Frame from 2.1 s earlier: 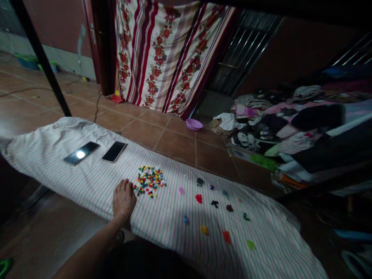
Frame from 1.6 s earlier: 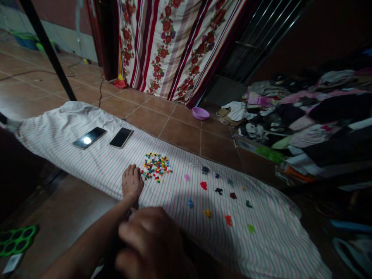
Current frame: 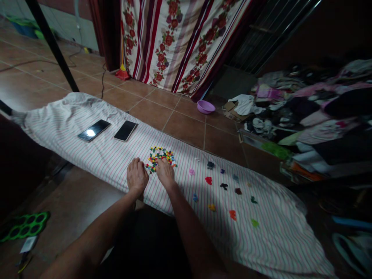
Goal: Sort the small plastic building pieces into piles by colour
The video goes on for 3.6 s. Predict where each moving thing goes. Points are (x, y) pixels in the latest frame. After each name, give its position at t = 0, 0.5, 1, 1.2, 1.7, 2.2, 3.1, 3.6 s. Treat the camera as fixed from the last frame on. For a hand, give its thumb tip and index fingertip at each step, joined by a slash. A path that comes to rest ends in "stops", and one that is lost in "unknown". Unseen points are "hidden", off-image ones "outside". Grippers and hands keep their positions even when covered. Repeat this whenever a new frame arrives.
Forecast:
small dark blue building piece: hidden hidden (163, 167) (173, 169) (206, 171) (229, 175) (219, 170) (221, 170)
right hand: (158, 167)/(155, 163) (156, 165)/(155, 164) (163, 170)/(161, 166) (174, 170)/(171, 167) (205, 171)/(203, 167) (231, 178)/(227, 174) (221, 174)/(218, 168) (223, 173)/(219, 170)

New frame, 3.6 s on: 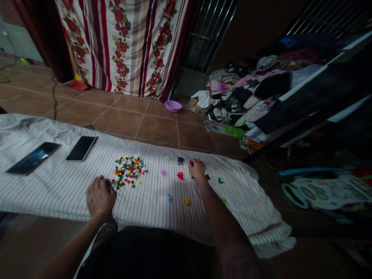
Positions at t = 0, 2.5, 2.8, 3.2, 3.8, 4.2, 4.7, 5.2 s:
right hand: (192, 164)/(189, 162) outside (116, 259)/(110, 247) (137, 204)/(133, 201) (137, 175)/(136, 176) (135, 173)/(134, 175) stops

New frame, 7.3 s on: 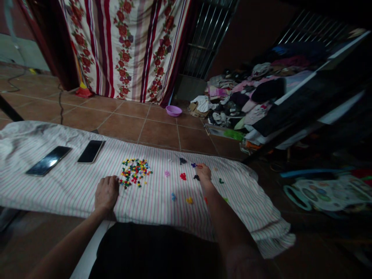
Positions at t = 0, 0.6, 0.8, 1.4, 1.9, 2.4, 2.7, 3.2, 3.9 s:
right hand: (198, 168)/(196, 166) (198, 168)/(195, 165) (198, 169)/(194, 164) (197, 167)/(195, 162) (167, 169)/(162, 166) (141, 171)/(136, 171) (136, 168)/(134, 171) stops

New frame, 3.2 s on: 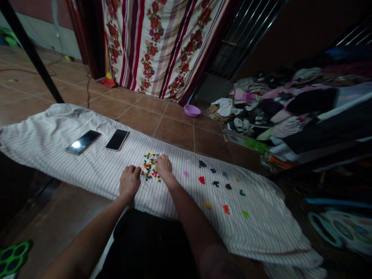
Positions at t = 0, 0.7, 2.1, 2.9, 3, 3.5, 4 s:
small dark grey building piece: hidden (156, 160) (204, 166) hidden hidden hidden hidden
right hand: (156, 163)/(155, 163) (156, 163)/(155, 163) (205, 169)/(203, 166) (203, 171)/(199, 168) (204, 171)/(199, 168) (176, 164)/(173, 162) (155, 162)/(151, 162)

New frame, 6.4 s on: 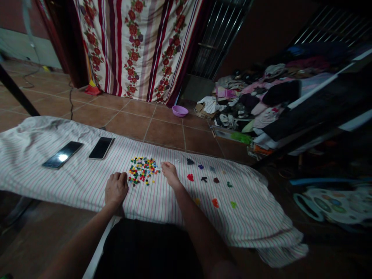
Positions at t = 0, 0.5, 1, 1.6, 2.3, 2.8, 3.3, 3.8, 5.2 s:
small dark grey building piece: (170, 163) (187, 160) (192, 160) (191, 160) (191, 160) hidden hidden hidden hidden

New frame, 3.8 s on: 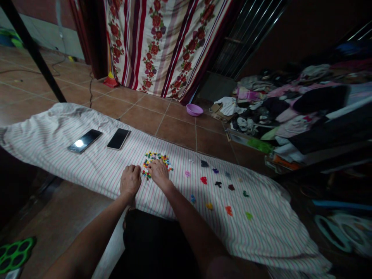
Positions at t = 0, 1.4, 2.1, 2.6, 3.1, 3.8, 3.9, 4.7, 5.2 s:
small black building piece: hidden (203, 179) (222, 186) hidden hidden hidden hidden hidden hidden
small black building piece: hidden hidden hidden hidden hidden hidden (159, 176) (179, 179) (215, 186)
right hand: (148, 168)/(147, 168) (205, 181)/(202, 178) (226, 189)/(222, 185) (219, 184)/(216, 182) (170, 178)/(167, 177) (161, 176)/(158, 176) (161, 177)/(159, 176) (178, 180)/(176, 179) (215, 190)/(214, 187)

